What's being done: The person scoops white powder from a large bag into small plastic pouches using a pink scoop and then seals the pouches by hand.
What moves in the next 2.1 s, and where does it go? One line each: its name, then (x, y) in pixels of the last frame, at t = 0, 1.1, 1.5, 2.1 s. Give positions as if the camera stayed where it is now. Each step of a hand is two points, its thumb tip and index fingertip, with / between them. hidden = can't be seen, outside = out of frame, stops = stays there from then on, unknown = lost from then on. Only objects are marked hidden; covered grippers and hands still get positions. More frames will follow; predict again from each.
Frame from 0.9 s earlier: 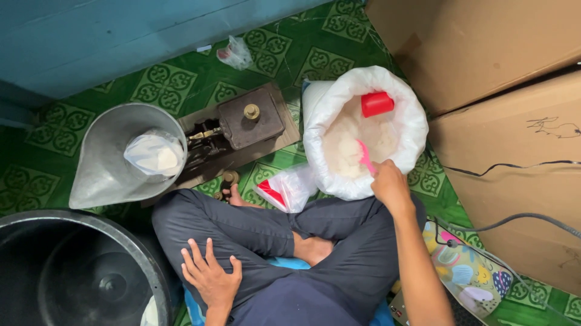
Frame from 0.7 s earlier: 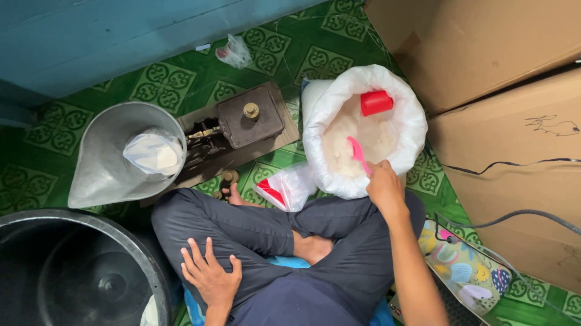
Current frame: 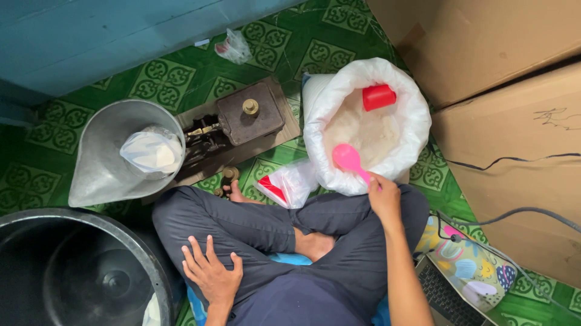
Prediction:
pink plastic scoop: (351, 162) (371, 150) (351, 137) (356, 151)
right hand: (374, 179)/(368, 172) (393, 169)/(381, 157) (367, 159)/(359, 147) (363, 166)/(362, 165)

